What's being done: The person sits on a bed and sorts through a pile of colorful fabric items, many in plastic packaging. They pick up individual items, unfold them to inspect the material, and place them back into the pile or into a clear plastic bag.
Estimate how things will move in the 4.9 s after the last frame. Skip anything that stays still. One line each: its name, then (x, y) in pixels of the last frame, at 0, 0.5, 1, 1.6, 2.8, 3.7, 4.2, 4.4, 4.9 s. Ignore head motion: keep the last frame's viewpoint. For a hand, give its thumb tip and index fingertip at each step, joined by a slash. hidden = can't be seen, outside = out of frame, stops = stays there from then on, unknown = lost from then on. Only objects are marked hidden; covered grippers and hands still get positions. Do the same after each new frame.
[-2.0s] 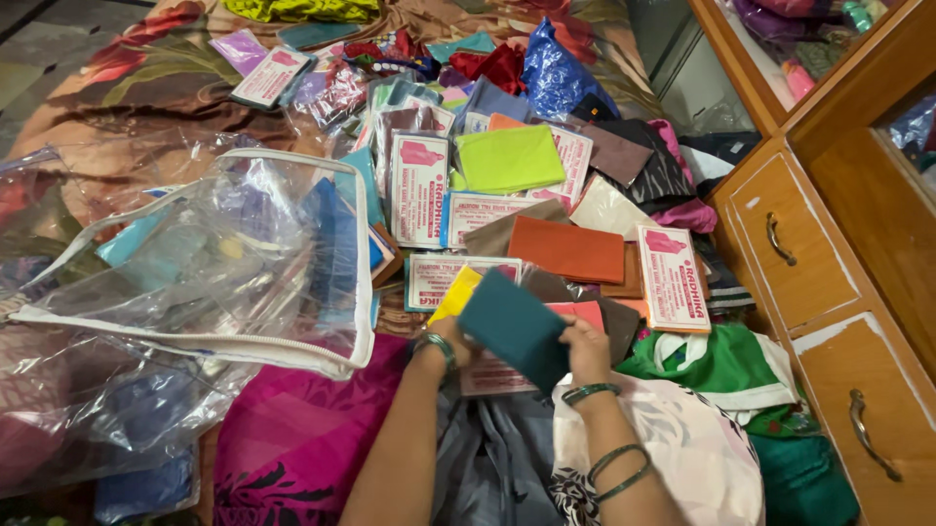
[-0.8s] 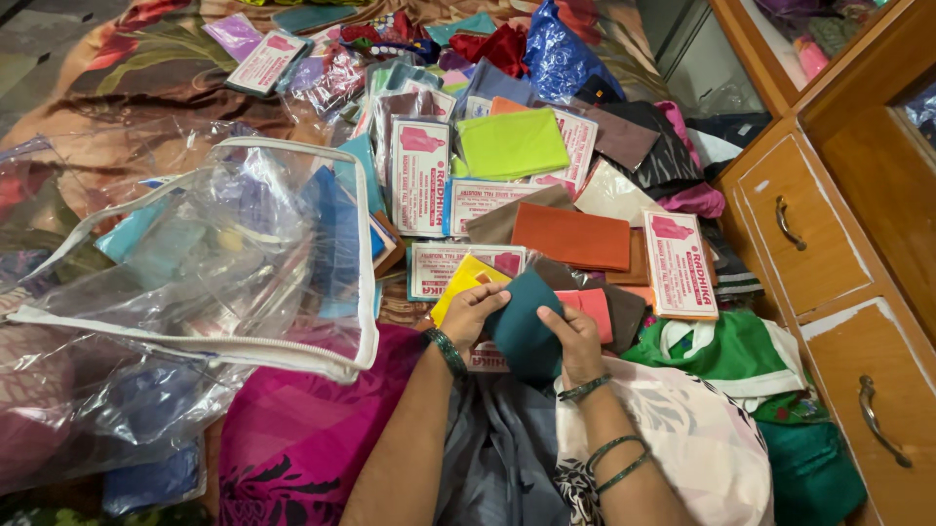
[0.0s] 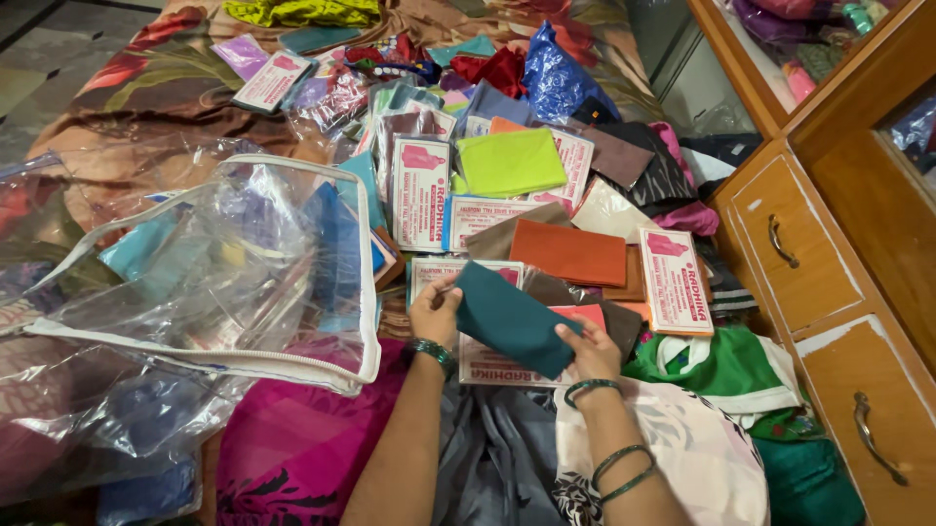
folded dark teal fabric: (516, 320) (490, 322) (502, 326) (494, 338) (500, 326) (495, 325) (492, 324) (495, 321) (489, 330)
left hand: (460, 290)/(456, 275) (544, 343)/(514, 320) (500, 306)/(500, 317) (384, 294)/(371, 299) (393, 287)/(380, 286) stops
right hand: (559, 328)/(568, 313) (581, 310)/(537, 315) (524, 333)/(528, 320) (592, 341)/(601, 330) (602, 324)/(606, 331) (518, 333)/(523, 304) (529, 325)/(549, 307) (560, 334)/(554, 313) (531, 346)/(536, 325)

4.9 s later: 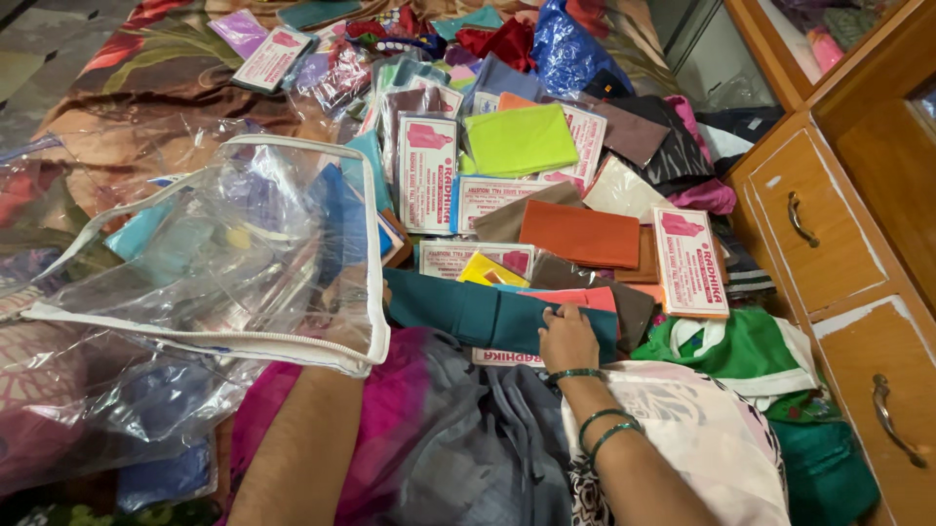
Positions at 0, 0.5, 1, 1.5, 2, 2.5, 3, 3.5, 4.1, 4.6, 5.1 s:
folded dark teal fabric: (496, 317) (497, 314) (518, 306) (524, 312) (498, 310) (550, 311) (551, 316) (538, 317) (540, 315) (543, 312) (534, 310)
left hand: (391, 277)/(380, 268) (422, 260)/(424, 263) (478, 266)/(479, 280) (482, 283)/(476, 294) (408, 259)/(394, 254) (488, 270)/(506, 296) (511, 315)/(487, 311) (485, 307)/(476, 295) (505, 316)/(494, 299) (509, 321)/(487, 302) (501, 329)/(491, 307)
right hand: (539, 332)/(544, 311) (501, 354)/(531, 315) (525, 347)/(530, 316) (501, 319)/(531, 315) (523, 330)/(535, 339) (524, 326)/(535, 303) (518, 338)/(539, 335) (606, 304)/(606, 301) (584, 313)/(596, 299) (588, 302)/(597, 290) (586, 293)/(589, 280)

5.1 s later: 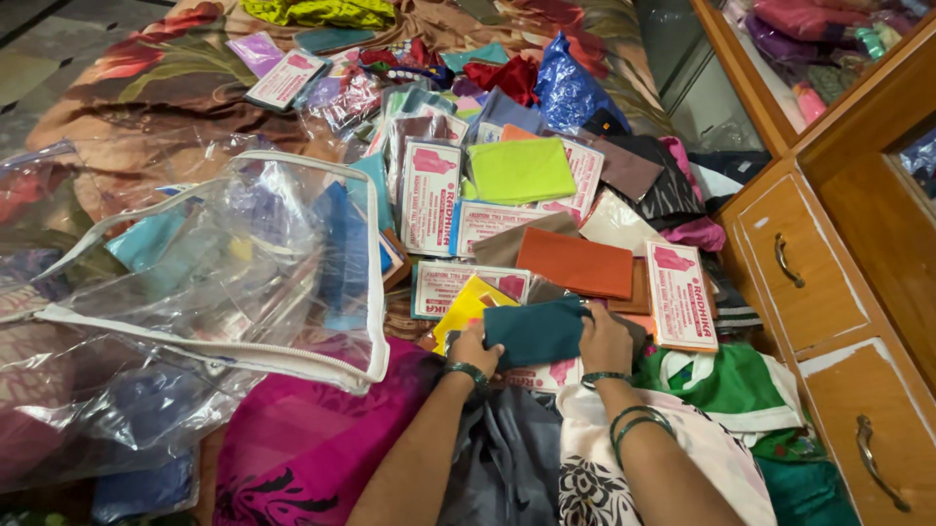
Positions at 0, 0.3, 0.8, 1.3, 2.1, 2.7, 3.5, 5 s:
folded dark teal fabric: (534, 332) (532, 326) (606, 325) (606, 327) (545, 353) (532, 339) (502, 323) (503, 325)
plastic sleeve with pink-printed white label: (535, 376) (535, 376) (526, 356) (501, 294) (380, 315) stops
left hand: (500, 349)/(491, 326) (491, 327)/(488, 319) (484, 351)/(487, 311) (461, 296)/(449, 304) (535, 351)/(510, 305) (508, 315)/(497, 311) (499, 307)/(497, 296) (511, 326)/(495, 324)
right hand: (585, 317)/(588, 304) (549, 335)/(573, 285) (604, 314)/(621, 303) (607, 314)/(622, 309) (550, 347)/(548, 339) (549, 354)/(548, 346) (534, 345)/(545, 317) (534, 341)/(539, 320)

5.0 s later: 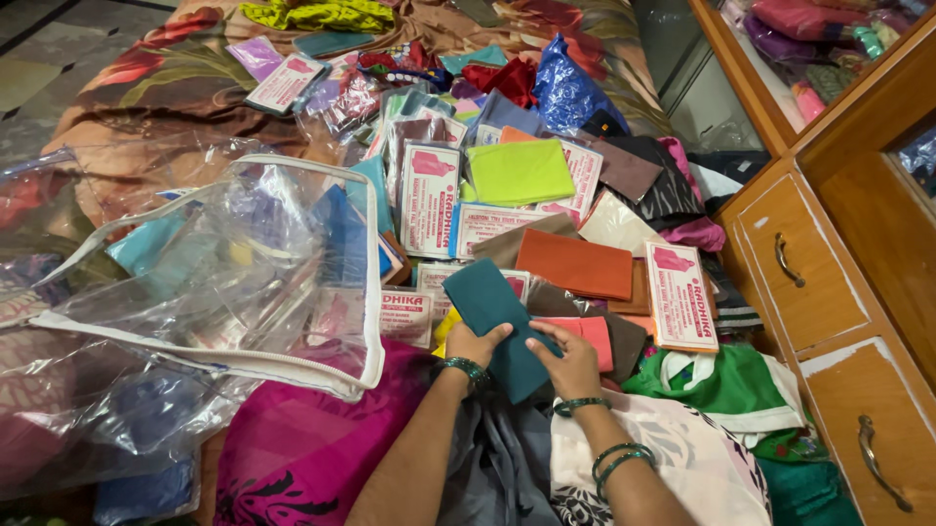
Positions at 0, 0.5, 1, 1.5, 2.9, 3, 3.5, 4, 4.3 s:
folded dark teal fabric: (500, 327) (498, 321) (498, 323) (506, 321) (510, 306) (512, 322) (514, 321) (495, 327) (490, 320)
left hand: (508, 329)/(492, 327) (506, 323)/(491, 317) (504, 325)/(493, 322) (506, 335)/(493, 326) (526, 328)/(532, 337) (518, 331)/(525, 329) (518, 340)/(520, 325) (490, 310)/(490, 309) (494, 324)/(490, 320)
right hand: (531, 344)/(536, 323) (526, 346)/(534, 323) (532, 341)/(546, 334) (534, 340)/(544, 324) (538, 351)/(539, 344) (516, 361)/(520, 351) (544, 333)/(539, 323) (534, 343)/(526, 329) (539, 340)/(540, 329)

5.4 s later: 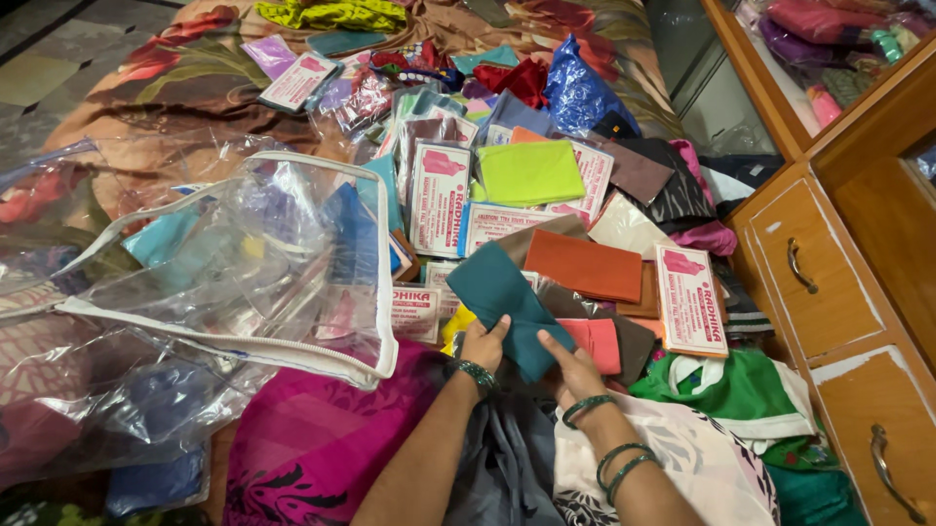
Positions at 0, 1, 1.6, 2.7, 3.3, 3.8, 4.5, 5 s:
folded dark teal fabric: (507, 310) (514, 313) (503, 315) (508, 321) (546, 325) (513, 338) (564, 339) (564, 343)
plastic sleeve with pink-printed white label: (382, 313) (382, 313) (382, 313) (382, 313) (382, 313) (381, 309) (525, 276) (556, 284)
left hand: (507, 317)/(512, 311) (522, 331)/(508, 318) (496, 311)/(483, 294) (531, 319)/(526, 320) (477, 311)/(464, 300) (476, 316)/(432, 292) (478, 300)/(479, 291) (508, 322)/(506, 305)
right hand: (545, 339)/(542, 332) (546, 345)/(539, 334) (555, 357)/(541, 337) (515, 367)/(526, 333) (551, 339)/(560, 325) (528, 371)/(539, 337) (552, 343)/(552, 347) (551, 344)/(550, 347)

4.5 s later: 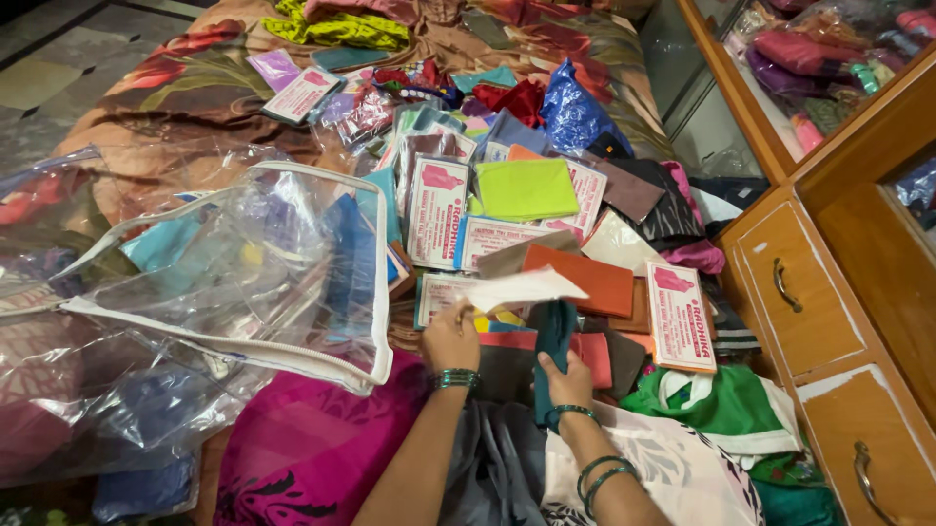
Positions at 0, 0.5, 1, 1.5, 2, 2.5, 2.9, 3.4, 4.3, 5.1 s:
folded dark teal fabric: (553, 351) (553, 354) (564, 334) (508, 340) (517, 343) (528, 346) (520, 357) (526, 323) (499, 337) (487, 317)
plastic sleeve with pink-printed white label: (515, 288) (544, 297) (460, 258) (454, 276) (456, 275) (463, 288) (449, 323) (506, 297) (462, 312) (468, 306)
left hand: (468, 311)/(469, 302) (498, 333)/(496, 316) (453, 291)/(444, 272) (479, 328)/(485, 308) (485, 344)/(507, 303) (503, 352)/(518, 314) (502, 350)/(519, 320) (536, 371)/(557, 350) (437, 299)/(431, 297) (472, 309)/(463, 298)
right hand: (541, 355)/(541, 358) (540, 355)/(539, 358) (550, 341)/(557, 341) (515, 368)/(516, 365) (529, 367)/(533, 345) (543, 359)/(544, 343) (538, 370)/(528, 358) (534, 358)/(543, 340) (561, 339)/(531, 361) (536, 357)/(536, 352)

